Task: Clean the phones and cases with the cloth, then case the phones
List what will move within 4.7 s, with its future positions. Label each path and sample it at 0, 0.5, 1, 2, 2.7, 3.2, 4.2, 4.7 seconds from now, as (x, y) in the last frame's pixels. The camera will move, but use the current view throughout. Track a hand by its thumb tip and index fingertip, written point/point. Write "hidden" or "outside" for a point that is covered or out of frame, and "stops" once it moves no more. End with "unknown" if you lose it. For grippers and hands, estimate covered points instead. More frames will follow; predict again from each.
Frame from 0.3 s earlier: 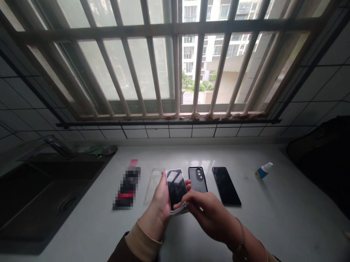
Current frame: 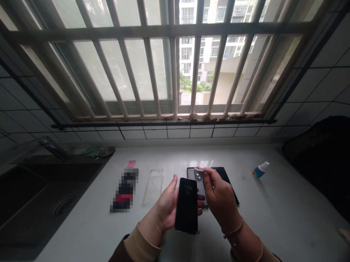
gray cleaning cloth: (200, 172) (180, 190) (175, 205) (182, 187) (189, 186) (188, 196) (188, 192) (187, 197)
smartphone with light-colored edges: (187, 205) (177, 201) (170, 193) (174, 202) (165, 189) (167, 189) (171, 191) (172, 189)
left hand: (178, 175)/(199, 188) (177, 175)/(194, 180) (166, 172)/(183, 177) (174, 173)/(191, 176) (156, 169)/(173, 172) unknown
right hand: (204, 176)/(198, 172) (187, 197)/(177, 194) (182, 216)/(172, 218) (189, 192)/(179, 187) (193, 184)/(187, 186) (186, 186)/(183, 191) (186, 184)/(185, 190) (187, 189)/(187, 198)

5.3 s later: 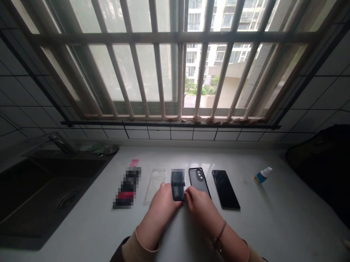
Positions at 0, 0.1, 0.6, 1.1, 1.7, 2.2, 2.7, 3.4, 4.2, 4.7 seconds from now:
gray cleaning cloth: (186, 194) (186, 194) (194, 185) (204, 189) (204, 184) (193, 191) (208, 177) (194, 172) (182, 186) (175, 202)
black-rimmed translucent phone case: (199, 183) (199, 183) (199, 183) (199, 187) (197, 184) (184, 182) (189, 192) (193, 205) (185, 191) (179, 185)
left hand: (180, 202)/(178, 190) (180, 202)/(177, 190) (183, 201)/(174, 188) (188, 191)/(187, 194) (190, 188)/(188, 185) (177, 175)/(187, 176) (180, 177)/(197, 180) (190, 184)/(204, 190) (180, 178)/(193, 183) (174, 174)/(189, 181)
right hand: (188, 193)/(186, 199) (187, 194)/(186, 199) (197, 183)/(194, 187) (207, 183)/(206, 189) (209, 179)/(205, 182) (195, 182)/(191, 185) (217, 171)/(212, 170) (197, 182)/(191, 175) (188, 193)/(180, 188) (182, 208)/(174, 207)

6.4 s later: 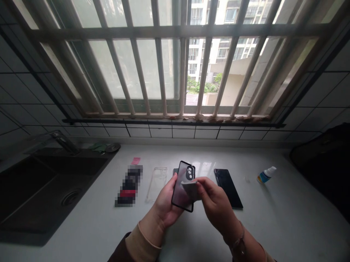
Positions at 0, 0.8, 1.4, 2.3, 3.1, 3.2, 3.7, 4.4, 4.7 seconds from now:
gray cleaning cloth: (190, 189) (181, 192) (210, 173) (210, 178) (193, 177) (189, 183) (177, 203) (197, 186) (201, 173)
black-rimmed translucent phone case: (184, 186) (186, 189) (188, 192) (192, 200) (191, 202) (189, 199) (186, 191) (185, 189) (192, 198)
left hand: (179, 174)/(193, 176) (181, 175)/(196, 183) (182, 176)/(202, 185) (187, 181)/(206, 192) (189, 182)/(203, 186) (188, 181)/(199, 185) (183, 178)/(194, 183) (181, 176)/(195, 180) (188, 180)/(204, 188)
right hand: (198, 185)/(193, 186) (188, 200)/(179, 200) (216, 174)/(211, 170) (217, 173)/(213, 171) (198, 183)/(191, 181) (195, 187)/(188, 185) (183, 208)/(177, 210) (205, 181)/(201, 182) (207, 178)/(201, 173)

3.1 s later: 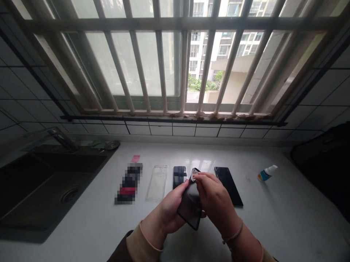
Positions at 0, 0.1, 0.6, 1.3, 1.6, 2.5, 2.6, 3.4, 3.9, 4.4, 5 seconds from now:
gray cleaning cloth: (194, 175) (190, 181) (177, 202) (198, 184) (202, 171) (211, 168) (210, 167) (191, 189) (202, 184) (198, 185) (203, 172)
black-rimmed translucent phone case: (191, 200) (189, 197) (187, 189) (185, 187) (192, 196) (192, 188) (196, 192) (181, 176) (184, 181) (185, 184) (192, 207)
left hand: (190, 180)/(203, 184) (188, 179)/(200, 183) (183, 176)/(195, 181) (181, 174)/(195, 178) (188, 178)/(205, 186) (187, 176)/(193, 172) (191, 180)/(196, 172) (177, 169)/(184, 170) (186, 174)/(185, 173) (175, 169)/(189, 169) (191, 179)/(207, 190)
right hand: (199, 182)/(192, 179) (196, 185)/(188, 183) (184, 207)/(177, 208) (206, 179)/(201, 180) (208, 176)/(202, 171) (217, 173)/(213, 168) (214, 175)/(210, 168) (195, 190)/(191, 194) (209, 175)/(203, 178) (205, 177)/(198, 179) (210, 176)/(204, 170)

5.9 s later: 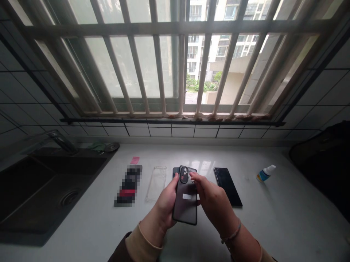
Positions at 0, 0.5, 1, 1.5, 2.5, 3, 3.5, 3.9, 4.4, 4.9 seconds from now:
gray cleaning cloth: (192, 177) (178, 205) (203, 176) (179, 198) (199, 185) (195, 188) (194, 191) (201, 187) (202, 189) (207, 176)
black-rimmed translucent phone case: (186, 196) (176, 186) (189, 203) (181, 191) (181, 180) (165, 174) (189, 183) (198, 183) stops
left hand: (180, 173)/(196, 177) (168, 169)/(184, 171) (179, 175)/(199, 181) (173, 173)/(188, 177) (181, 179)/(172, 165) (168, 168)/(160, 168) (181, 174)/(179, 168) (188, 189)/(188, 186) (196, 203)/(196, 203) (197, 205)/(197, 198)
right hand: (197, 185)/(189, 178) (184, 213)/(176, 213) (209, 176)/(203, 174) (184, 205)/(175, 204) (201, 175)/(197, 178) (198, 178)/(194, 183) (194, 185)/(191, 190) (203, 182)/(201, 188) (203, 185)/(202, 188) (212, 173)/(209, 175)

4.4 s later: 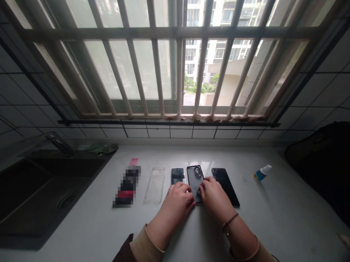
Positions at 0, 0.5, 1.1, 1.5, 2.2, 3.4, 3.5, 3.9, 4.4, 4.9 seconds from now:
gray cleaning cloth: (200, 189) (205, 176) (198, 159) (190, 168) (190, 172) (196, 169) (194, 169) (191, 169) (192, 177) (208, 178)
left hand: (194, 204)/(194, 204) (195, 205)/(194, 198) (197, 205)/(201, 200) (195, 202)/(199, 201) (196, 201)/(200, 201) (195, 201)/(198, 200) (195, 201)/(198, 200) (195, 201)/(198, 201) stops
right hand: (201, 186)/(200, 189) (209, 173)/(207, 176) (200, 160)/(198, 161) (192, 171)/(190, 173) (192, 173)/(190, 175) (199, 162)/(197, 164) (197, 161)/(195, 163) (193, 163)/(192, 164) (194, 172)/(193, 175) (210, 170)/(208, 174)

